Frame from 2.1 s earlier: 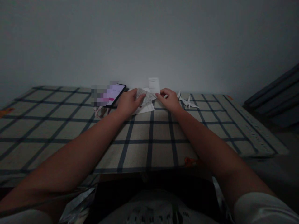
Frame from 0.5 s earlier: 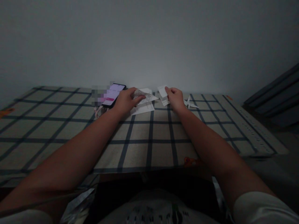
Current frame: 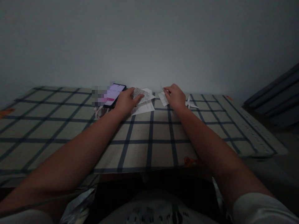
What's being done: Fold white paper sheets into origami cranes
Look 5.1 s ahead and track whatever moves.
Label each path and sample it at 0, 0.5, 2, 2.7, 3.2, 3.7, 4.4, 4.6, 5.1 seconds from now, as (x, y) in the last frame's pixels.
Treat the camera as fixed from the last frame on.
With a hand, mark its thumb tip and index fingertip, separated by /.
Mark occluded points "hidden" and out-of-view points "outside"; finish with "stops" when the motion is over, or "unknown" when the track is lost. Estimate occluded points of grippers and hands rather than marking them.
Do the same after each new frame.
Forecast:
square white printed paper sheet: (143, 96) (145, 95) (147, 98) (144, 96) (147, 93) (145, 99) (147, 93) (150, 95) (152, 99)
right hand: (165, 91)/(163, 91) (160, 95)/(159, 97) (165, 89)/(164, 91) (154, 103)/(151, 93) (156, 100)/(154, 97) (147, 111)/(148, 103) (152, 97)/(154, 100) (152, 97)/(152, 99) (154, 93)/(156, 85)

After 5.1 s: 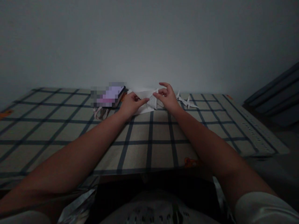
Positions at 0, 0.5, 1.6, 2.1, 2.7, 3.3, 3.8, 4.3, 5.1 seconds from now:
left hand: (150, 100)/(147, 95) (150, 100)/(148, 101) (147, 95)/(147, 98) (143, 91)/(142, 94) (137, 88)/(136, 90) (131, 86)/(133, 89) (147, 96)/(145, 100) (148, 97)/(146, 101) (150, 100)/(148, 103)
right hand: (153, 94)/(156, 85) (152, 96)/(153, 99) (154, 92)/(155, 97) (154, 92)/(155, 97) (154, 93)/(155, 98) (153, 93)/(155, 99) (156, 90)/(156, 97) (153, 95)/(157, 101) (151, 99)/(149, 100)

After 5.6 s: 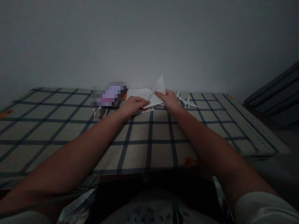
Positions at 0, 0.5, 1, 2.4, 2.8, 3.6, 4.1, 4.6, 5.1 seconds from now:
square white printed paper sheet: (156, 95) (158, 93) (158, 92) (147, 98) (147, 101) (147, 102) (148, 104) (145, 100) (143, 99)
left hand: (151, 102)/(150, 105) (151, 101)/(147, 107) (151, 102)/(151, 104) (145, 94)/(145, 95) (142, 96)/(143, 94) (147, 97)/(147, 93) (149, 99)/(148, 100) (143, 93)/(142, 95) (139, 91)/(138, 94)
right hand: (154, 93)/(154, 94) (156, 91)/(157, 92) (157, 89)/(157, 91) (152, 95)/(153, 98) (155, 95)/(153, 93) (153, 97)/(154, 100) (150, 100)/(151, 102) (151, 95)/(153, 98) (152, 94)/(153, 98)

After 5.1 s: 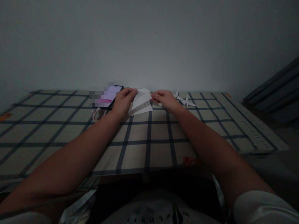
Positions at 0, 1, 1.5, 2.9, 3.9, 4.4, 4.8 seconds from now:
square white printed paper sheet: (141, 99) (148, 98) (151, 98) (159, 117) (143, 97) (144, 95) (145, 94)
left hand: (137, 91)/(136, 95) (143, 96)/(143, 97) (147, 101)/(146, 95) (156, 126)/(159, 114) (138, 96)/(138, 90) (143, 95)/(141, 89) (141, 92)/(142, 89)
right hand: (150, 95)/(151, 98) (153, 92)/(152, 96) (155, 91)/(155, 96) (154, 93)/(152, 95) (148, 101)/(148, 98) (151, 98)/(150, 99) (153, 95)/(153, 95)

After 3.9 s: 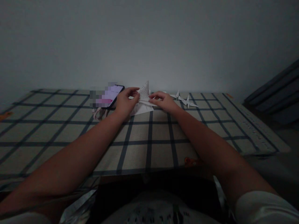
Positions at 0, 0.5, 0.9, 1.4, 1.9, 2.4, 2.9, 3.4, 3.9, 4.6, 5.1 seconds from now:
square white printed paper sheet: (144, 97) (146, 95) (147, 94) (148, 95) (148, 96) (148, 98) (150, 99) (149, 96) (148, 102) stops
left hand: (139, 96)/(139, 90) (144, 95)/(142, 89) (142, 92)/(143, 89) (143, 99)/(143, 91) (144, 96)/(143, 92) (134, 89)/(141, 93) (147, 99)/(148, 96) (148, 100)/(145, 92) (147, 95)/(147, 98) (147, 96)/(145, 100) (147, 96)/(143, 101)
right hand: (149, 101)/(149, 98) (152, 98)/(151, 99) (154, 95)/(154, 95) (158, 94)/(161, 90) (154, 93)/(160, 96) (157, 97)/(154, 95) (159, 89)/(156, 86) (153, 91)/(155, 95) (151, 97)/(152, 98) (151, 98)/(150, 98) (151, 98)/(151, 101)

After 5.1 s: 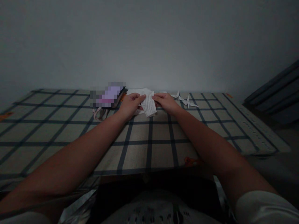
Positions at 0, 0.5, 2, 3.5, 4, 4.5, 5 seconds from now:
square white printed paper sheet: (149, 104) (148, 104) (149, 104) (147, 103) (150, 101) (147, 97) (149, 96)
left hand: (147, 96)/(143, 101) (145, 93)/(143, 100) (148, 96)/(146, 102) (142, 92)/(142, 98) (148, 97)/(147, 102) stops

